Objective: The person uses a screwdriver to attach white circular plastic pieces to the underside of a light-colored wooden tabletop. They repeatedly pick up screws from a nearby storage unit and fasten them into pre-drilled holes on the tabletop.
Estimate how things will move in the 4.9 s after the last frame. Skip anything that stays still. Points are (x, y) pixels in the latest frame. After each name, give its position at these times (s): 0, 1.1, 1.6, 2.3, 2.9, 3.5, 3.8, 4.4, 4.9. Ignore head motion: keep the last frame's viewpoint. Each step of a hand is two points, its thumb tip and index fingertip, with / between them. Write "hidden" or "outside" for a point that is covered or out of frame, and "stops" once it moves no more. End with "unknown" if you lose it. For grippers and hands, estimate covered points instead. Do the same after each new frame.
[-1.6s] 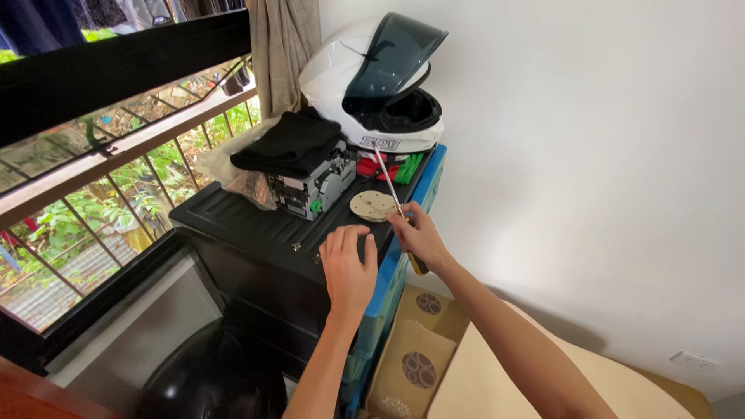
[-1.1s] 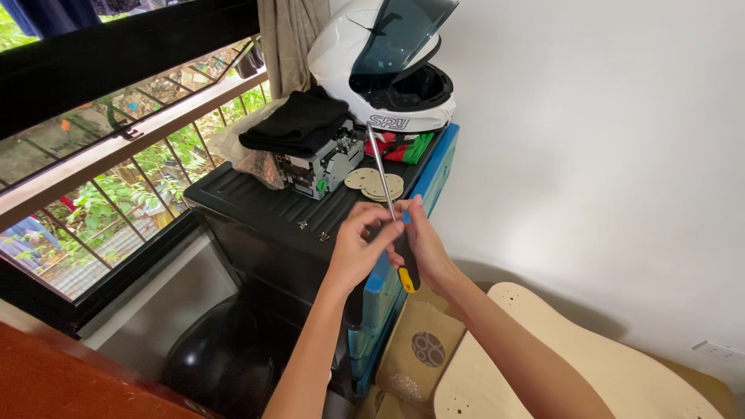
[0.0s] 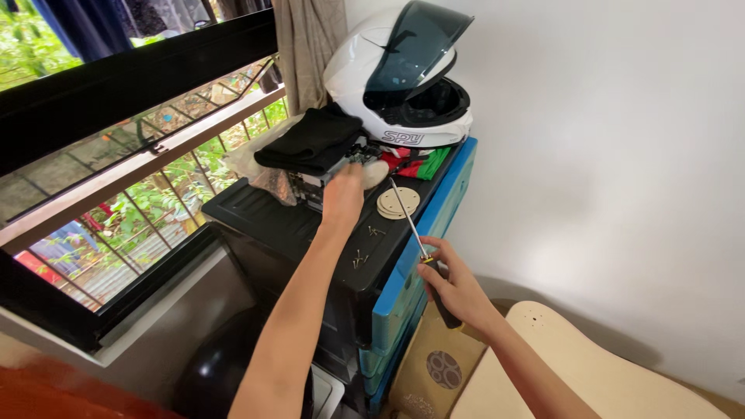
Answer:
black and yellow screwdriver: (424, 255) (357, 236) stops
white round plastic plate with holes: (371, 173) (456, 236) (537, 384) (557, 400) (539, 361) (521, 334) (521, 333) (519, 334) (519, 340)
light wooden tabletop with pink edge: (576, 384) (576, 384) (576, 384) outside outside outside stops
left hand: (355, 177)/(356, 173) (428, 238)/(434, 228) (518, 382)/(516, 373) (504, 351)/(490, 350) (490, 399)/(476, 402) (499, 409)/(507, 351) (496, 406)/(509, 348) (497, 407)/(507, 349) (494, 414)/(505, 354)
right hand: (419, 269)/(417, 242) (460, 233)/(452, 219) (541, 386)/(533, 387) (559, 412)/(552, 414) (540, 373)/(536, 375) (523, 342)/(527, 340) (521, 343)/(526, 337) (520, 345)/(525, 338) (526, 360)/(524, 343)

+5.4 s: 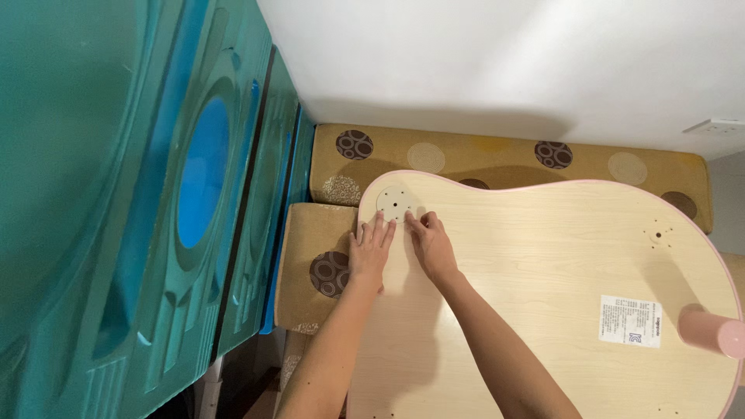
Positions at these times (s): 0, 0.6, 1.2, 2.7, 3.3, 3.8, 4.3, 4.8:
white round plastic plate with holes: (395, 204) (394, 208) hidden (398, 186) stops
left hand: (375, 294)/(391, 217) (375, 296)/(389, 221) (338, 297)/(325, 261) outside unknown
right hand: (413, 232)/(406, 212) (411, 237)/(404, 215) (320, 250)/(314, 221) unknown

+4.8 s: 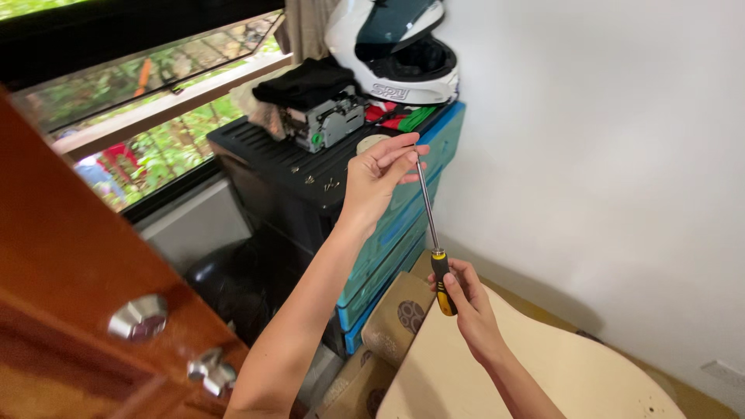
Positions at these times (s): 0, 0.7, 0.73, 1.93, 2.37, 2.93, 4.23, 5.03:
black and yellow screwdriver: (436, 249) (401, 341) (399, 341) (409, 401) (391, 395) (435, 396) outside (522, 360)
small metal screw: (416, 148) hidden hidden (409, 340) (374, 332) (448, 320) (494, 340) (497, 321)
left hand: (412, 152)/(416, 134) (398, 350)/(389, 312) (393, 358)/(383, 319) unknown
right hand: (448, 273)/(438, 262) outside/(393, 409) outside/(390, 411) outside outside outside outside (536, 361)/(539, 350)

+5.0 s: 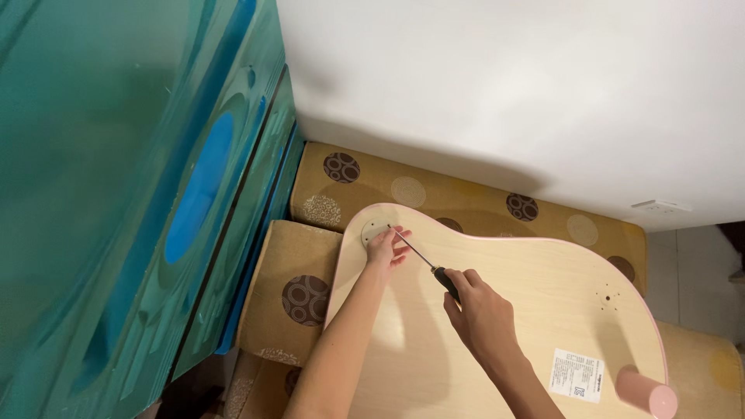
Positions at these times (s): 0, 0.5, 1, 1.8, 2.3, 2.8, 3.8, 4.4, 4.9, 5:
black and yellow screwdriver: (432, 268) (427, 246) (420, 224) (421, 214) (417, 209) (415, 207) (423, 209) stops
left hand: (392, 230)/(401, 230) (394, 234)/(405, 234) (397, 254)/(378, 217) (393, 253)/(382, 217) stops
right hand: (448, 295)/(450, 276) (447, 261)/(444, 251) (436, 225)/(433, 215) (429, 211)/(445, 209) (421, 199)/(426, 187) (428, 198)/(426, 184) (436, 206)/(442, 193) (418, 209)/(434, 197) (419, 213)/(442, 204) (420, 208)/(433, 195)

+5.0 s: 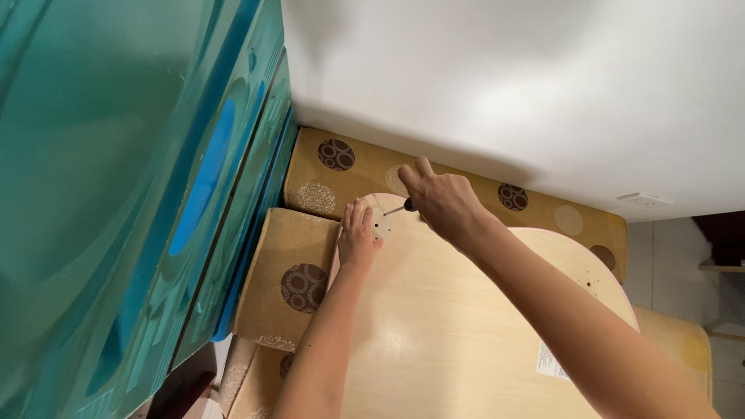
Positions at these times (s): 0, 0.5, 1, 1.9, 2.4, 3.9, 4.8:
right hand: (408, 202)/(420, 188) (408, 208)/(410, 180) (401, 197)/(412, 187) (411, 196)/(427, 186) (410, 199)/(429, 179) (408, 197)/(436, 190) (408, 198)/(433, 184)

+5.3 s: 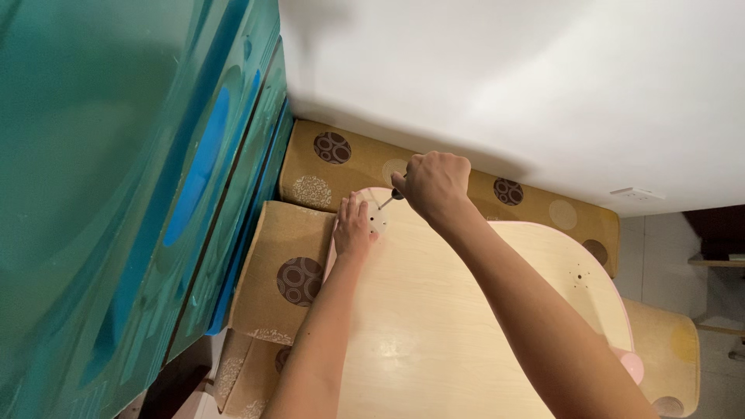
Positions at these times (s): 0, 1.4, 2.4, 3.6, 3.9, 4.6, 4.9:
black and yellow screwdriver: (396, 194) (377, 210) hidden outside outside (392, 357) (421, 330)
left hand: (375, 237)/(364, 202) (320, 289)/(321, 257) outside unknown
right hand: (390, 177)/(424, 197) (447, 279)/(413, 250) outside outside outside/(308, 412) outside/(409, 366) (423, 411)/(438, 350)

